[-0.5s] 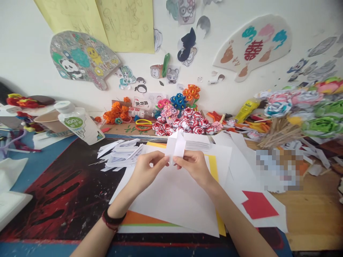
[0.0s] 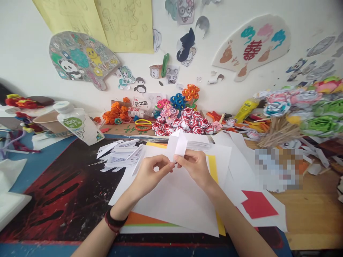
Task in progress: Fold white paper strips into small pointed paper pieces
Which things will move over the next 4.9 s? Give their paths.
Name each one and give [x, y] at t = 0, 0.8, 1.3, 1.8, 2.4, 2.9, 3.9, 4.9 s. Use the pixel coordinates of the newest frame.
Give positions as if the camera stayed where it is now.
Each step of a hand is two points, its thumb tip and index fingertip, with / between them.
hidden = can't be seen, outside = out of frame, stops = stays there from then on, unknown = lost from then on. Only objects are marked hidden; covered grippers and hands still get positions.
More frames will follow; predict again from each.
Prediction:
white folded paper piece: [177, 146] [177, 148] [170, 163] [171, 169] [173, 172] stops
left hand: [175, 163]/[174, 171] [170, 161]/[167, 168] [163, 167]/[157, 174] [163, 170]/[161, 169] [163, 169]/[165, 169] [164, 167]/[166, 168] [165, 173]/[169, 170] [164, 172]/[167, 171]
right hand: [176, 156]/[174, 162] [173, 156]/[173, 161] [181, 152]/[177, 146] [179, 168]/[179, 166] [181, 167]/[178, 166] [182, 166]/[174, 166] [178, 169]/[174, 167] [180, 170]/[175, 170]

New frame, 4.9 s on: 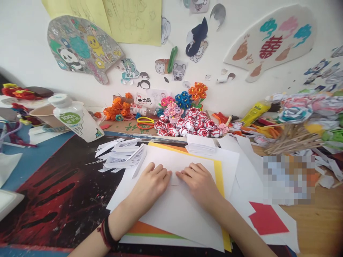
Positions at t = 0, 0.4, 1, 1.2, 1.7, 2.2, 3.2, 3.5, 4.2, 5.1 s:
white folded paper piece: [174, 179] [174, 179] [176, 178] [175, 178] [179, 171] [182, 175] [176, 181] stops
left hand: [166, 177]/[169, 175] [161, 178]/[168, 175] [168, 172]/[167, 173] [167, 173]/[167, 173] [163, 159]/[160, 158] [174, 178]/[170, 184] [167, 176]/[169, 179] [168, 176]/[170, 177] [172, 180]/[174, 176] [171, 184]/[171, 184]
right hand: [184, 175]/[178, 175] [190, 174]/[178, 173] [188, 171]/[184, 168] [184, 171]/[181, 167] [185, 170]/[184, 173] [184, 179]/[180, 169] [186, 178]/[181, 176] [186, 178]/[181, 177] [185, 177]/[180, 176] [185, 178]/[183, 179]

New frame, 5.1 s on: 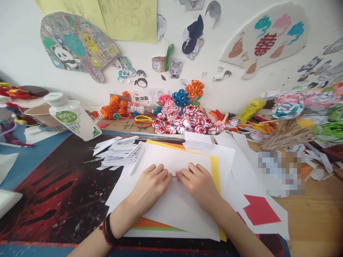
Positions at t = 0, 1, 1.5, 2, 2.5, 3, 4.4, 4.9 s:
left hand: [169, 179]/[168, 180] [167, 179]/[168, 177] [168, 179]/[170, 177] [168, 180]/[171, 176] [167, 181]/[170, 178] [165, 180]/[170, 175] [165, 180]/[172, 175] [162, 178]/[168, 175]
right hand: [182, 174]/[180, 175] [182, 174]/[178, 175] [182, 175]/[177, 175] [183, 175]/[178, 175] [181, 175]/[179, 177] [185, 177]/[179, 173] [185, 177]/[179, 172] [192, 180]/[180, 171]

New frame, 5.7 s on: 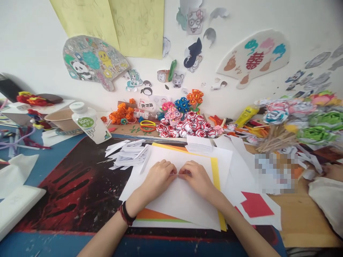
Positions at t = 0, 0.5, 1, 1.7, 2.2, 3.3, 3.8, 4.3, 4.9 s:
left hand: [174, 174]/[174, 175] [175, 173]/[174, 175] [177, 173]/[175, 177] [174, 173]/[174, 175] [169, 172]/[167, 176] [175, 175]/[173, 181] [172, 171]/[174, 174] [174, 173]/[173, 174] [147, 147]/[150, 138]
right hand: [182, 173]/[181, 176] [185, 173]/[183, 177] [185, 173]/[184, 178] [182, 175]/[180, 175] [184, 175]/[181, 178] [182, 177]/[181, 180] [185, 173]/[181, 174] [190, 169]/[185, 169] [197, 142]/[197, 138]

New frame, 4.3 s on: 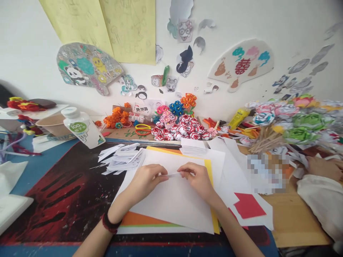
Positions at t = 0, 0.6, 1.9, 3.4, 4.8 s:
white paper strip: hidden [187, 144] [173, 151] [166, 155] [166, 166]
left hand: [167, 176]/[166, 177] [139, 151]/[143, 142] [165, 158]/[166, 150] [167, 159]/[165, 147] [165, 157]/[164, 157]
right hand: [182, 172]/[178, 172] [191, 144]/[190, 140] [180, 149]/[179, 151] [168, 155]/[166, 157] [169, 157]/[169, 156]

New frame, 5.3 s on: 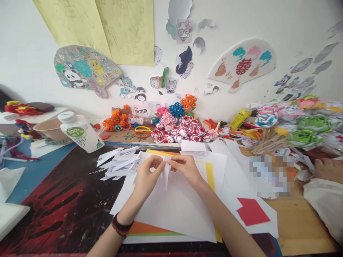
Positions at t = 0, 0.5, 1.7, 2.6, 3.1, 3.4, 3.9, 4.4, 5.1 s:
white paper strip: [166, 172] [165, 173] [165, 178] [168, 178] [168, 172] [170, 170] [178, 161] [175, 160] [173, 170]
left hand: [165, 162]/[163, 163] [165, 162]/[163, 164] [162, 160]/[162, 163] [168, 163]/[169, 172] [169, 164]/[167, 173] [171, 165]/[167, 174] [172, 167]/[169, 177] stops
right hand: [169, 162]/[168, 162] [169, 162]/[168, 165] [167, 167]/[166, 166] [172, 160]/[171, 162] [174, 158]/[174, 159] [177, 155]/[177, 157] [185, 149]/[184, 151] [189, 153]/[177, 145] [173, 159]/[175, 164]

